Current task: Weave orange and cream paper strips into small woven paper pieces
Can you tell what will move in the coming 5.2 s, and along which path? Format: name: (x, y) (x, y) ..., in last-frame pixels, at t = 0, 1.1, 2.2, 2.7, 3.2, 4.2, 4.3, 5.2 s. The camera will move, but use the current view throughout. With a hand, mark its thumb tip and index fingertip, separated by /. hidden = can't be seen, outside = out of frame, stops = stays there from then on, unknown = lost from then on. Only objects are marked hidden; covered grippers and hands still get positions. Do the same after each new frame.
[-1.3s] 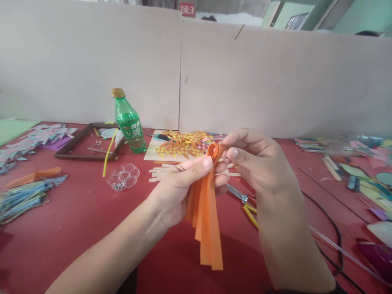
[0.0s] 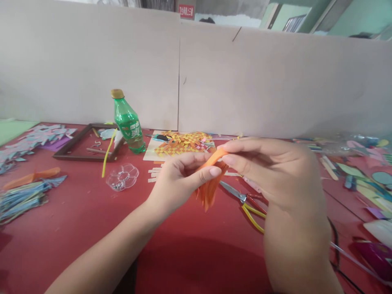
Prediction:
bundle of orange paper strips: (211, 176) (223, 168) (214, 166) (206, 199) (212, 231) (207, 203) (209, 197) (211, 170)
left hand: (221, 166)/(218, 155) (208, 164)/(213, 167) (214, 171)/(217, 189) (213, 169)/(246, 182) (235, 199)/(258, 248) (199, 170)/(224, 166) (199, 172)/(216, 159) (214, 171)/(207, 182)
right hand: (225, 155)/(226, 150) (225, 154)/(221, 142) (236, 146)/(235, 140) (249, 154)/(244, 139) unknown

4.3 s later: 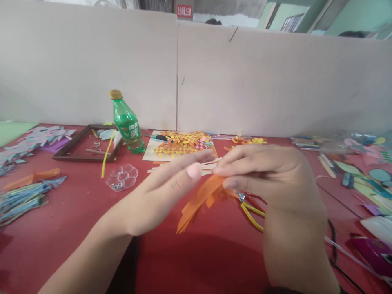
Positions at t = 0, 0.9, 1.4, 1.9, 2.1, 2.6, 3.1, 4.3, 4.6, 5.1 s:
bundle of orange paper strips: (205, 194) (208, 168) (209, 185) (214, 181) (215, 178) (204, 194) (211, 223) (188, 227) (196, 224) (194, 230)
left hand: (196, 171)/(213, 158) (211, 169)/(205, 181) (211, 174)/(196, 183) (223, 184)/(223, 190) (219, 180)/(222, 201) (207, 164)/(217, 194) (230, 186)/(236, 235) (185, 224)/(185, 232) (181, 221)/(184, 216) (182, 247)/(184, 230)
right hand: (222, 183)/(218, 175) (212, 162)/(209, 161) (216, 164)/(212, 161) (216, 167)/(213, 167) (217, 166)/(214, 166) (217, 165)/(210, 158) (233, 203)/(225, 194) (210, 229)/(213, 229) (217, 227)/(221, 226) (223, 236)/(226, 234)

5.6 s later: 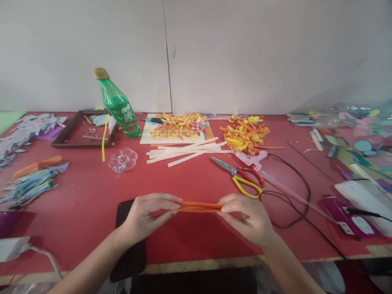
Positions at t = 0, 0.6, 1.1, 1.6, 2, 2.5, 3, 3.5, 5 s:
bundle of orange paper strips: (197, 207) (189, 206) (176, 193) (207, 217) (189, 222) (193, 225) (193, 232) (197, 242) (195, 215)
left hand: (172, 210)/(179, 209) (172, 213)/(175, 196) (204, 225)/(203, 193) (203, 221)/(198, 230) (202, 218)/(203, 229) (200, 209)/(211, 226) (205, 206)/(213, 219) (212, 209)/(210, 224) (193, 224)/(197, 233)
right hand: (223, 211)/(223, 213) (224, 209)/(221, 213) (213, 210)/(211, 214) (214, 220)/(215, 221) (210, 210)/(212, 203) (213, 206)/(215, 198) (212, 213)/(213, 205) (218, 216)/(216, 214) (215, 196)/(216, 191)

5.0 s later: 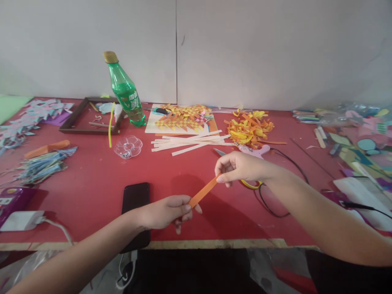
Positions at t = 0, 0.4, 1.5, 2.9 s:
bundle of orange paper strips: (197, 198) (196, 192) (210, 189) (207, 189)
left hand: (196, 206)/(199, 215) (190, 197)/(194, 208) (164, 196)/(170, 177) (210, 208)/(215, 204)
right hand: (217, 182)/(219, 179) (216, 182)/(219, 178) (247, 183)/(248, 188) (221, 200)/(225, 212)

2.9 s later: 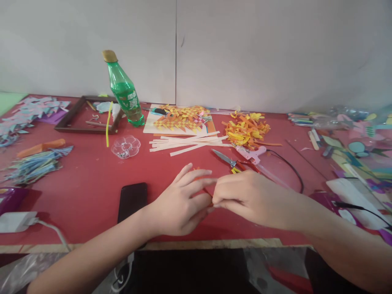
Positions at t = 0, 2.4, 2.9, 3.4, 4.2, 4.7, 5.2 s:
bundle of orange paper strips: (205, 189) (198, 186) (200, 196) (197, 200) (195, 198) stops
scissors with red and yellow handles: (236, 166) (243, 223) (243, 228) (243, 234) (239, 231) stops
left hand: (208, 208)/(213, 204) (196, 190)/(197, 202) (197, 203)/(199, 214) (194, 206)/(197, 217) (194, 204)/(196, 214) stops
right hand: (219, 200)/(223, 212) (246, 218)/(238, 252) unknown

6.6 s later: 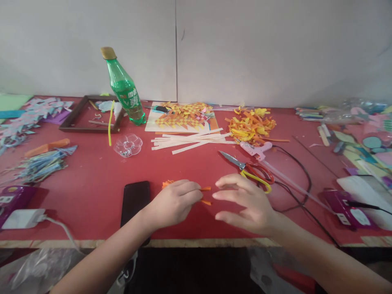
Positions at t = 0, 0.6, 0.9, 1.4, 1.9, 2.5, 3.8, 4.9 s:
bundle of orange paper strips: (195, 193) (195, 190) (197, 182) (197, 181) (194, 179) (192, 175) (169, 161) (174, 138)
bunch of cream paper strips: (190, 140) (190, 140) (190, 140) (190, 140) (190, 140) (190, 140) (187, 140) (190, 158)
left hand: (190, 195)/(200, 203) (196, 196)/(199, 202) (187, 187)/(194, 179) (177, 187)/(186, 184) (178, 184)/(183, 183) (172, 178)/(179, 175) (158, 173)/(155, 175) (161, 140)/(161, 140)
right hand: (218, 208)/(216, 196) (210, 191)/(210, 194) (211, 181)/(215, 182) (207, 195)/(200, 171) (208, 179)/(203, 178) (207, 178)/(203, 173) (198, 150)/(187, 137) (194, 156)/(190, 157)

